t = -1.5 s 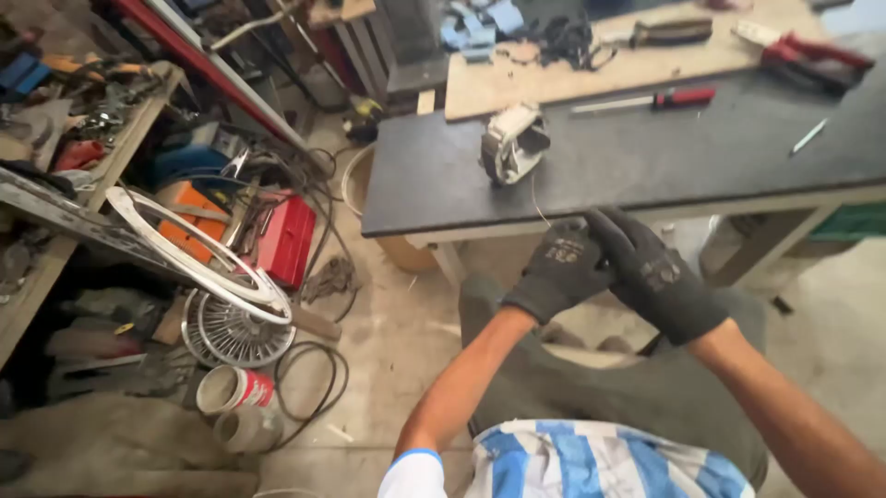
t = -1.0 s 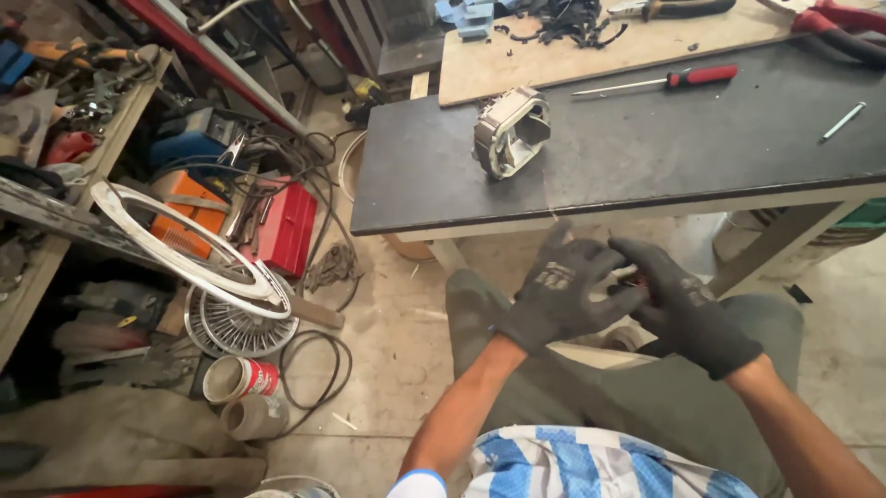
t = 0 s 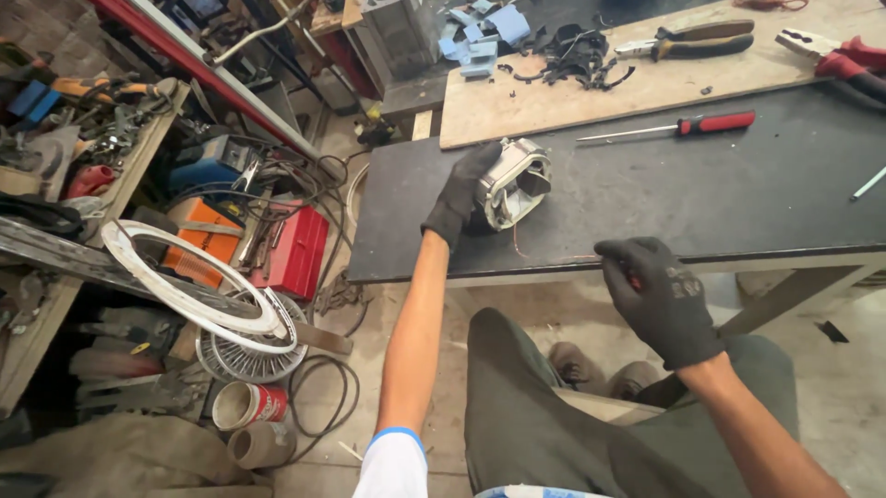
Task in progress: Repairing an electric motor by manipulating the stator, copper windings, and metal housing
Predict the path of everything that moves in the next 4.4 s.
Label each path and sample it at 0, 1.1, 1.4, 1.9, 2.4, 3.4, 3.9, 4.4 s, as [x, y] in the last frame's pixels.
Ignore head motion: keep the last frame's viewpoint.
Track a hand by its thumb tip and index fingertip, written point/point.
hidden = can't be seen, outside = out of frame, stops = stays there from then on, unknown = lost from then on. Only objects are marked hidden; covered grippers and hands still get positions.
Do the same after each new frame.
metal motor stator: [514, 183] [520, 189] [528, 193] [520, 189] [515, 186] [525, 194] [518, 217] [527, 213]
copper wire bundle: [635, 282] [669, 330] [711, 398] hidden hidden hidden hidden hidden
left hand: [497, 146]/[500, 141] [515, 217]/[507, 160] [511, 159]/[512, 160] [468, 153]/[484, 171] [479, 146]/[504, 157] [529, 181]/[494, 130] [530, 196]/[530, 193] [554, 186]/[508, 177]
right hand: [602, 271]/[600, 255] [638, 311]/[629, 299] [676, 373]/[671, 353] outside/[732, 477] [453, 477]/[430, 456] outside outside outside

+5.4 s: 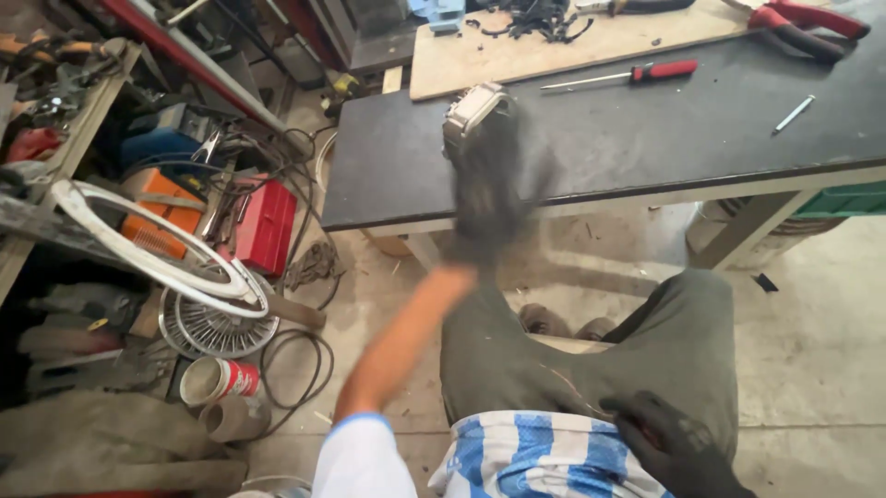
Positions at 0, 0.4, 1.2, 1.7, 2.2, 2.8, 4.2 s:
copper wire bundle: [648, 433] [641, 344] [594, 339] [575, 381] [561, 310] [567, 270] [589, 223]
left hand: [538, 157]/[494, 112] [574, 376]/[588, 355] [581, 384]/[579, 373] [554, 342]/[550, 332] [563, 330]/[564, 334] [569, 280]/[562, 272] [579, 239]/[549, 234]
right hand: [627, 429]/[611, 402] [614, 374]/[651, 328] [598, 346]/[601, 312] [611, 378]/[591, 356] [596, 308]/[577, 290] [581, 275]/[583, 246] [588, 204]/[580, 205]

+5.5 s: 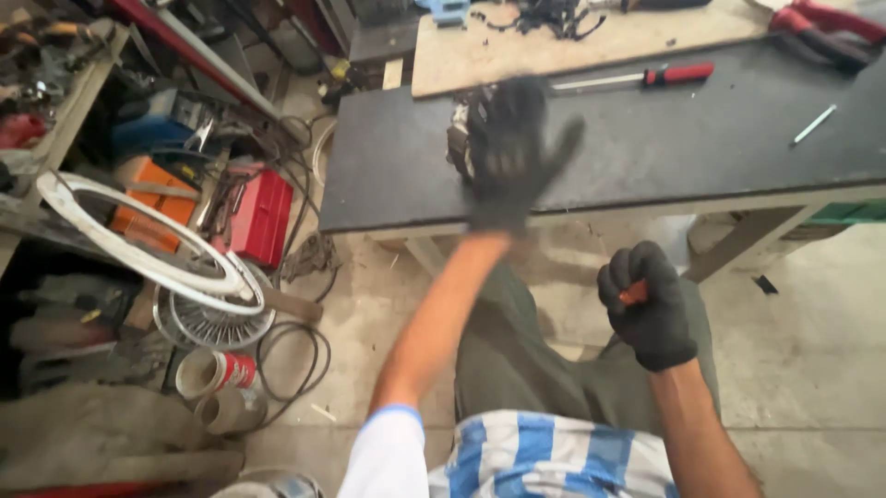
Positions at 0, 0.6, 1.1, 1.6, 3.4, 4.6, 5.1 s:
metal motor stator: [468, 136] [492, 145] [483, 135] [477, 141] [481, 198] stops
copper wire bundle: [634, 293] [610, 372] [612, 384] [619, 421] [641, 457] [583, 480] [571, 476]
left hand: [589, 127]/[550, 96] [521, 115]/[500, 95] [516, 108]/[499, 99] [508, 115]/[494, 107] [603, 476]/[586, 471] outside/[565, 463] outside/[557, 457]
right hand: [664, 256]/[646, 281] [590, 358]/[603, 374] [575, 379]/[593, 405] [593, 426]/[605, 442] [648, 423]/[615, 398] [604, 493]/[578, 461] outside/[565, 437]

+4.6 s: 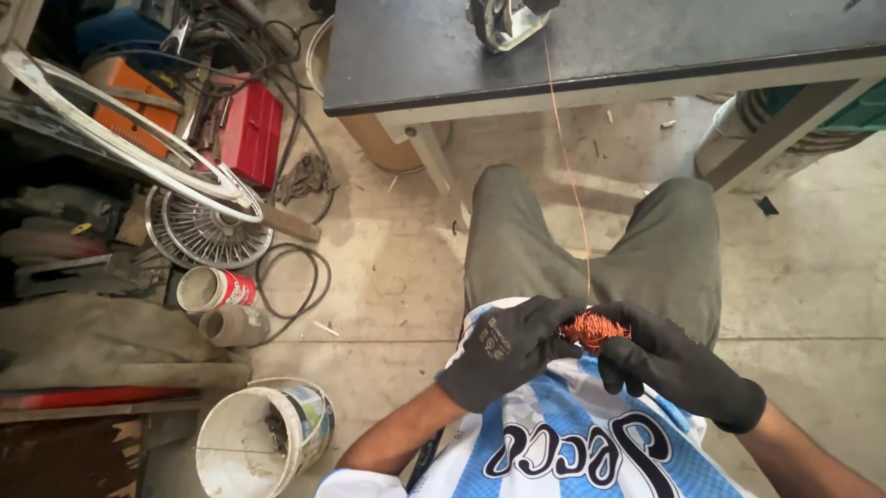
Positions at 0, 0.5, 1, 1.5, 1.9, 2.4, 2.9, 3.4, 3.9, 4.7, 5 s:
copper wire bundle: [594, 329] [585, 319] [579, 300] [583, 300] [585, 301] [586, 301] [591, 287] [593, 289] [583, 288] [596, 268] [597, 251]
left hand: [578, 354]/[581, 305] [577, 348]/[576, 292] [576, 331]/[562, 265] [571, 326]/[574, 270] [577, 329]/[580, 272] [577, 328]/[580, 275] [587, 316]/[569, 258] [574, 317]/[573, 278] [584, 309]/[573, 264] [596, 292]/[590, 245] [599, 269]/[586, 225]
right hand: [613, 343]/[587, 323] [586, 357]/[576, 298] [586, 333]/[587, 262] [612, 323]/[591, 274] [613, 324]/[595, 277] [612, 320]/[594, 273] [599, 319]/[593, 262] [596, 325]/[591, 269] [587, 312]/[583, 257] [607, 299]/[617, 258] [598, 293]/[612, 228]

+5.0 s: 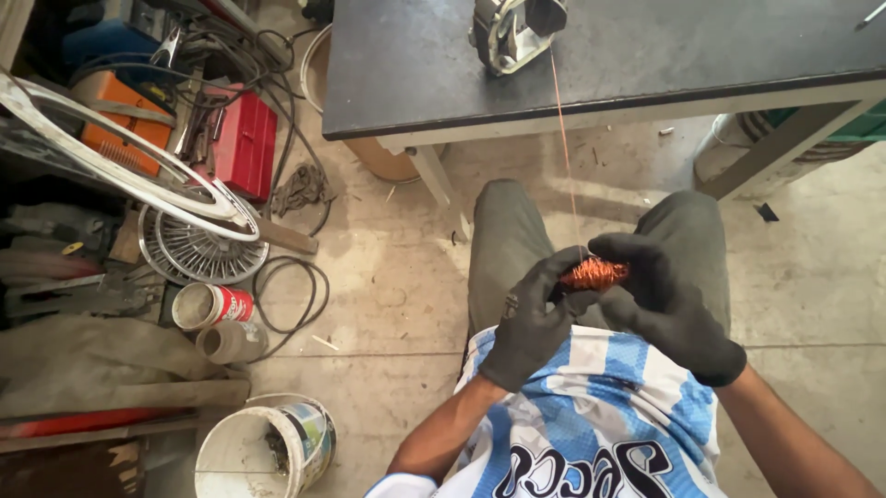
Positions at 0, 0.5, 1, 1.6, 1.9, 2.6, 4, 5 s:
metal motor stator: [518, 30] [518, 30] [518, 30] [518, 30] [518, 30] [518, 30] [518, 30] [539, 37]
copper wire bundle: [594, 274] [597, 248] [585, 232] [585, 212] [577, 197] [585, 157] [582, 80] [613, 74]
left hand: [597, 293]/[582, 248] [608, 293]/[564, 218] [617, 249]/[606, 213] [602, 231]/[572, 186] [596, 202]/[572, 180] [616, 186]/[546, 131] [591, 82]/[570, 74] [561, 43]/outside
right hand: [596, 316]/[608, 251] [599, 272]/[595, 223] [592, 258]/[588, 219] [588, 232]/[584, 192] [586, 229]/[598, 188] [589, 176]/[576, 147] [587, 109]/[603, 68] [594, 68]/[613, 44]

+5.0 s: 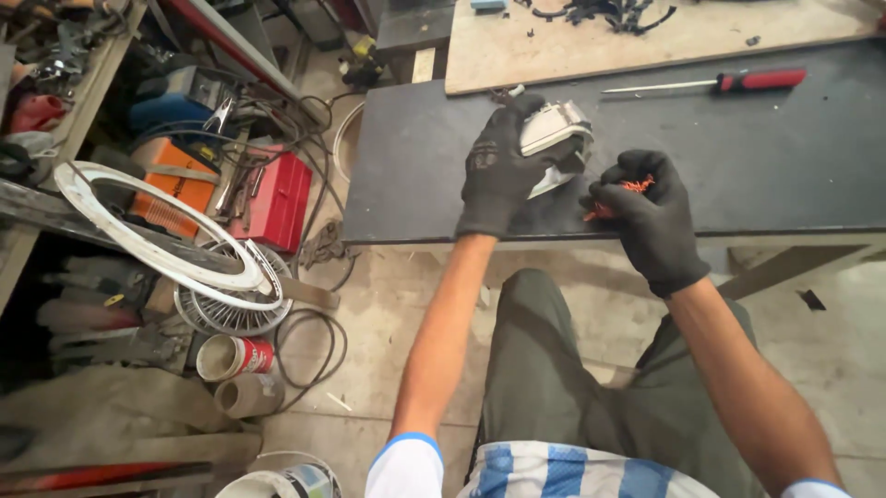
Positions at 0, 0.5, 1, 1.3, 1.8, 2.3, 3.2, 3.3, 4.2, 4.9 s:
metal motor stator: [548, 145] [565, 144] [552, 161] [550, 160] [552, 155] [555, 160] [552, 162] [550, 161] [564, 167] [561, 162]
copper wire bundle: [623, 195] [638, 227] [603, 208] [605, 206] [608, 203] [611, 200] [670, 239] [715, 261] [536, 301] [586, 315]
left hand: [570, 159]/[551, 97] [599, 137]/[547, 120] [574, 163]/[536, 111] [565, 171]/[547, 112] [560, 164]/[543, 107] [558, 165]/[542, 112] [548, 171]/[523, 102] [541, 178]/[531, 112] [558, 173]/[528, 117] [572, 186]/[530, 125]
right hand: [602, 188]/[624, 164] [608, 221]/[631, 198] [577, 206]/[583, 191] [568, 196]/[571, 186] [577, 194]/[585, 185] [574, 200]/[587, 190] [647, 237]/[634, 207] [687, 264]/[671, 218] [510, 306]/[509, 289] [564, 329]/[558, 304]

